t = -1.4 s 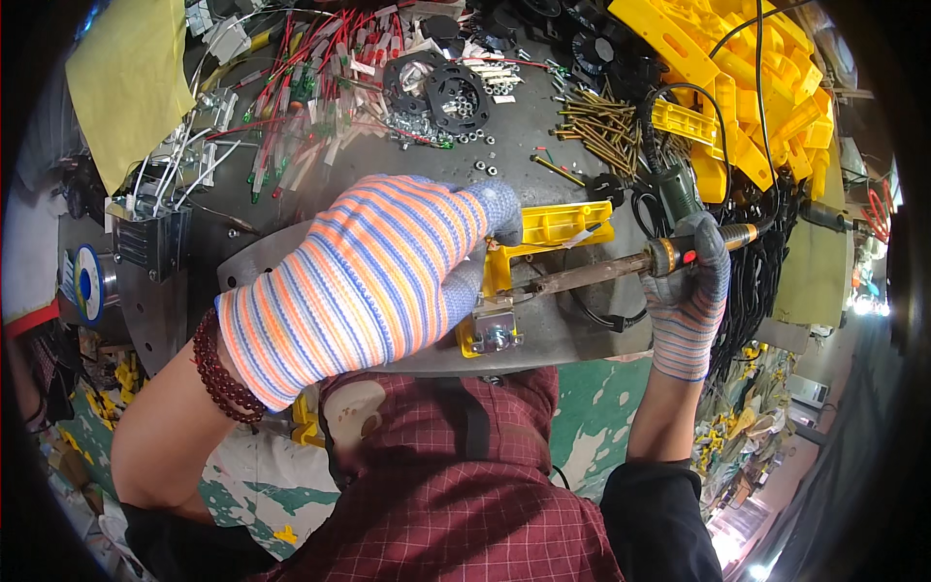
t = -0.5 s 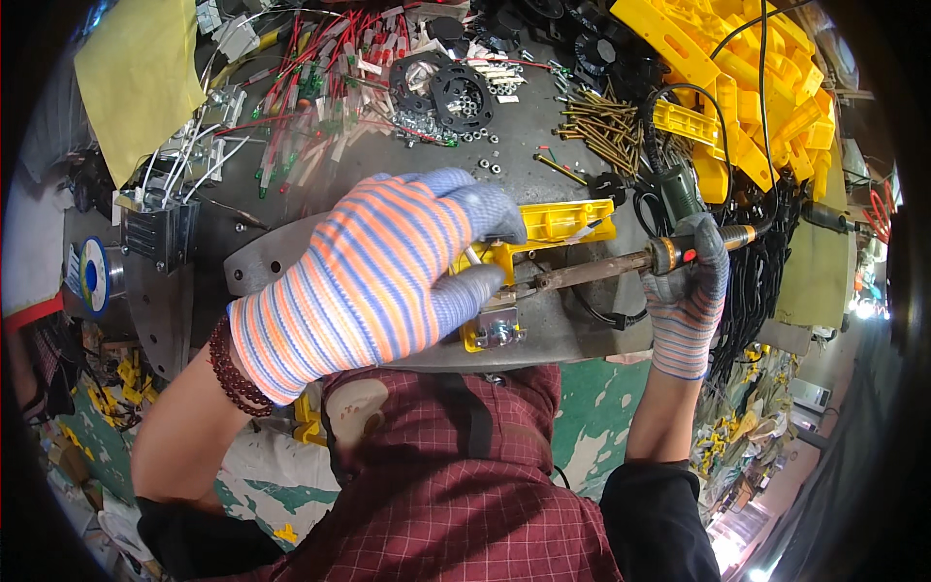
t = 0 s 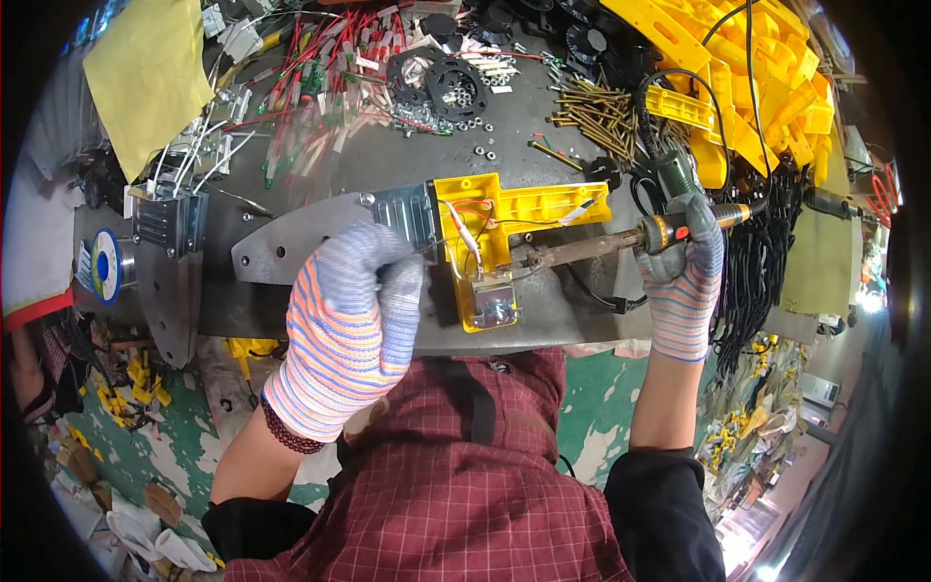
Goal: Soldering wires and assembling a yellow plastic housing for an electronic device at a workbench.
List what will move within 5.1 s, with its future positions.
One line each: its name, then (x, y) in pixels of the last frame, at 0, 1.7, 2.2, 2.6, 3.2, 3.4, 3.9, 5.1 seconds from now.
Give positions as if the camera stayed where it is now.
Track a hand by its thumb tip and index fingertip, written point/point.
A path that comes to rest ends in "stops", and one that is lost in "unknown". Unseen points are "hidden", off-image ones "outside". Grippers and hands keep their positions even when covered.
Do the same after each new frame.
black power cord with plug: (618, 304) (618, 304) (618, 304) (618, 304) (618, 304) (614, 290) stops
left hand: (415, 284)/(411, 254) (452, 297)/(482, 273) (436, 294)/(470, 269) (404, 336)/(416, 293) (571, 205)/(569, 193) (552, 181)/(554, 169) (502, 251)/(511, 239) (498, 247)/(522, 220)
right hand: (698, 208)/(685, 203) (705, 221)/(695, 203) (703, 216)/(694, 201) (690, 224)/(687, 210) (702, 218)/(693, 212) (683, 224)/(686, 214) (711, 221)/(699, 212) (718, 232)/(706, 216)

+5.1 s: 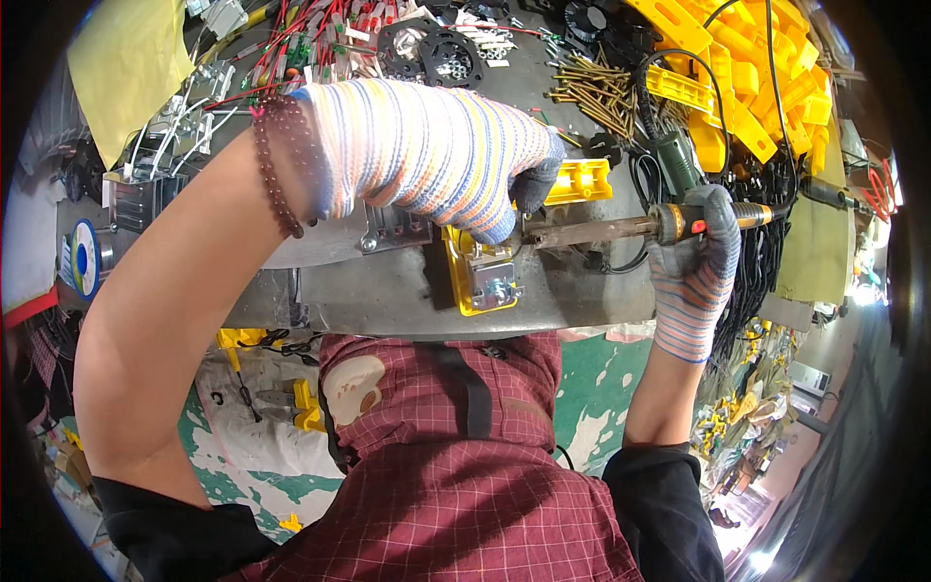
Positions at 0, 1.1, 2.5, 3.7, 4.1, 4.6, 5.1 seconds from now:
soldering iron with black and orange handle: (665, 223) outside outside stops
yellow housing with metal heating plate: (455, 240) (455, 240) (455, 240) (447, 190) (452, 190) stops
black power cord with plug: (617, 269) (667, 224) (663, 212) (647, 215) stops
left hand: (494, 222)/(519, 194) (489, 232)/(517, 201) (480, 234)/(504, 209) (489, 310)/(473, 281) (492, 307)/(482, 287) stops
right hand: (721, 211)/(709, 194) outside (521, 301)/(513, 243) (492, 193)/(516, 172) (497, 207)/(511, 189) (505, 236)/(518, 215) (464, 240)/(482, 208)

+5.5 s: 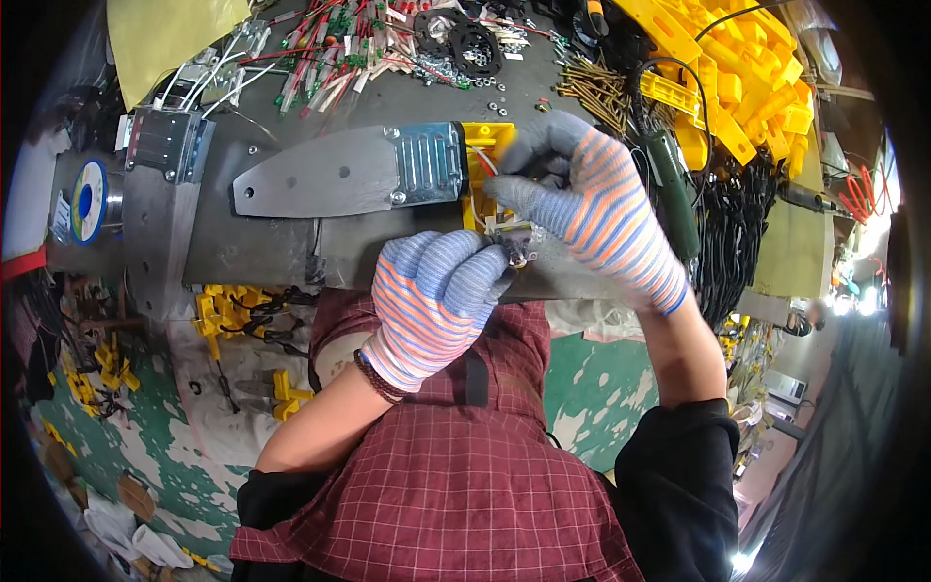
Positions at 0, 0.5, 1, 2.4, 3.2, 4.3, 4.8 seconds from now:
left hand: (506, 278)/(504, 252) (505, 278)/(506, 254) (507, 274)/(505, 251) (504, 279)/(498, 248) (467, 221)/(475, 187) (461, 223)/(465, 200) (454, 241)/(466, 211)

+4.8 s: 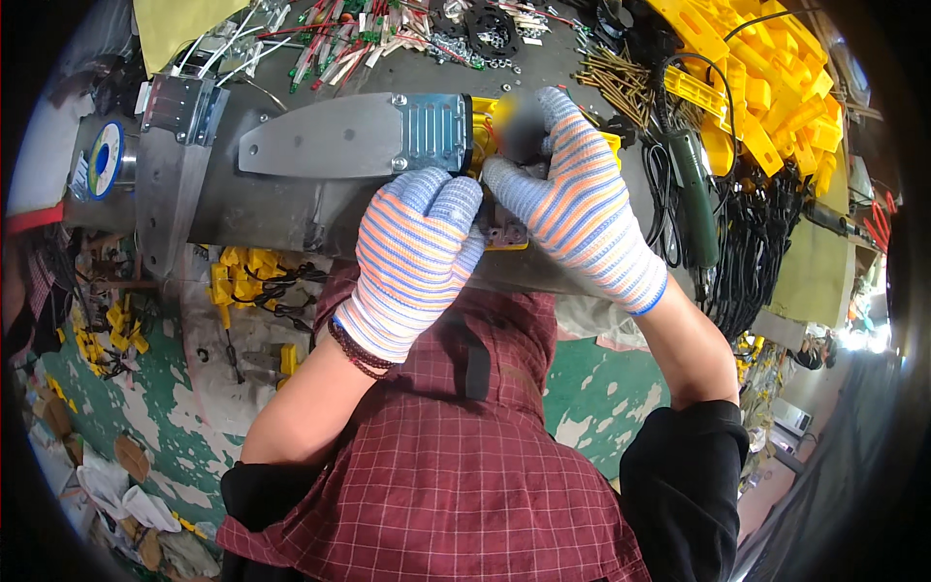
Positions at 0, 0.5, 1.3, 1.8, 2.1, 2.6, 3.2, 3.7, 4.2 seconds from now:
yellow housing with metal heating plate: (477, 134) (476, 137) (462, 145) (463, 143) (465, 143) (467, 141) (458, 142) (472, 141) (482, 146)
left hand: (458, 221)/(471, 190) (437, 220)/(432, 212) (485, 254)/(505, 218) (474, 253)/(504, 187) (471, 252)/(509, 189) (464, 251)/(508, 198) (500, 252)/(499, 202) (508, 252)/(503, 213) (455, 232)/(494, 217)
right hand: (493, 168)/(513, 144) (497, 166)/(510, 141) (538, 208)/(531, 174) (536, 198)/(539, 177) (544, 199)/(547, 184) (533, 200)/(537, 183) (611, 249)/(622, 232) (632, 151)/(642, 128) unknown

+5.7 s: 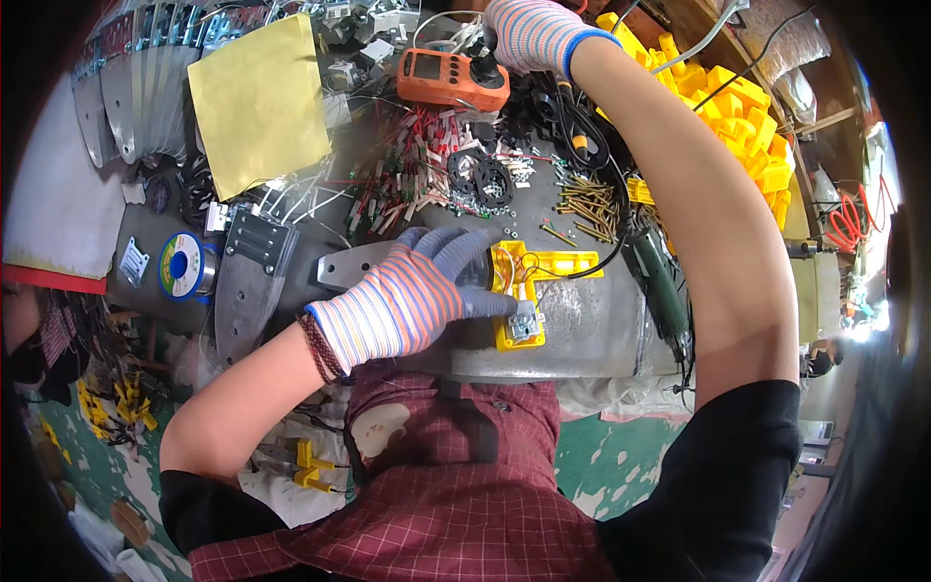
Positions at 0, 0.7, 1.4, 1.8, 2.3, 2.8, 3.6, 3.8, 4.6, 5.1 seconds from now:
yellow housing with metal heating plate: (498, 271) (502, 246) (510, 265) (491, 275) (499, 287) (490, 293) (477, 302) (477, 302) (474, 297) (487, 288)
black power cord with plug: (608, 167) (614, 162) (625, 192) (579, 179) (601, 187) (706, 266) (674, 289) (674, 287) (653, 297) (653, 297)
small metal thermostat switch: (524, 320) (528, 318) (531, 316) hidden hidden hidden (506, 362) hidden hidden hidden
left hand: (453, 293)/(519, 302) (440, 257)/(515, 229) (471, 299)/(524, 277) (482, 353)/(503, 329) (526, 363)/(527, 327) (519, 377)/(514, 338) (505, 382)/(504, 345) (502, 389)/(511, 347) (489, 370)/(508, 338) (488, 363)/(507, 326)
right hand: (514, 47)/(511, 45) (503, 51)/(502, 41) (503, 51)/(501, 37) (496, 63)/(497, 54) (512, 74)/(518, 66) (719, 175)/(716, 149) (605, 336)/(612, 316) (597, 324)/(601, 307) (596, 313)/(595, 296) (525, 305)/(534, 289)

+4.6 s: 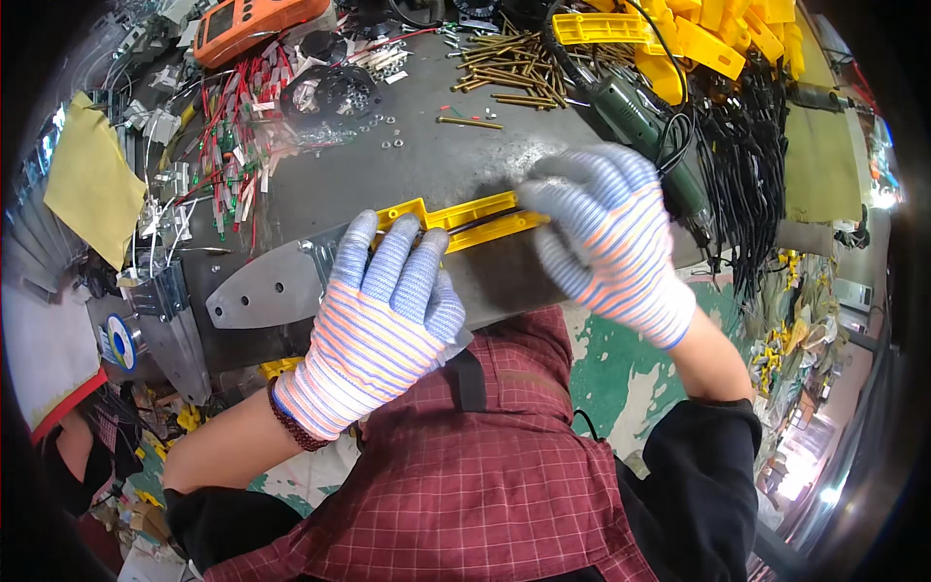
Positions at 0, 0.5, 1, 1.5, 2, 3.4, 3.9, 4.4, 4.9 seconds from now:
yellow housing with metal heating plate: (381, 240) (392, 224) (377, 235) (378, 232) (375, 230) (379, 230) (385, 233) (385, 246) (380, 245)
black power cord with plug: (672, 145) (672, 145) (672, 145) (672, 145) (672, 145) (672, 145) (524, 201) (644, 172) (644, 172)
yellow plastic housing cover: hidden hidden hidden hidden (781, 5) (708, 134) (643, 193) (448, 278) (432, 264)
left hand: (429, 321)/(436, 279) (428, 312)/(429, 266) (442, 331)/(427, 274) (447, 327)/(431, 270) (439, 326)/(423, 275) (451, 323)/(437, 265) (442, 331)/(444, 272) (444, 331)/(424, 304) (427, 350)/(411, 320)
right hand: (551, 218)/(538, 196) (449, 229)/(461, 202) (449, 233)/(447, 197) (657, 37)/(655, 33) (747, 1)/(761, 1) (574, 126)/(590, 112) (537, 148)/(546, 153) (489, 265)/(465, 202) (481, 245)/(452, 195)

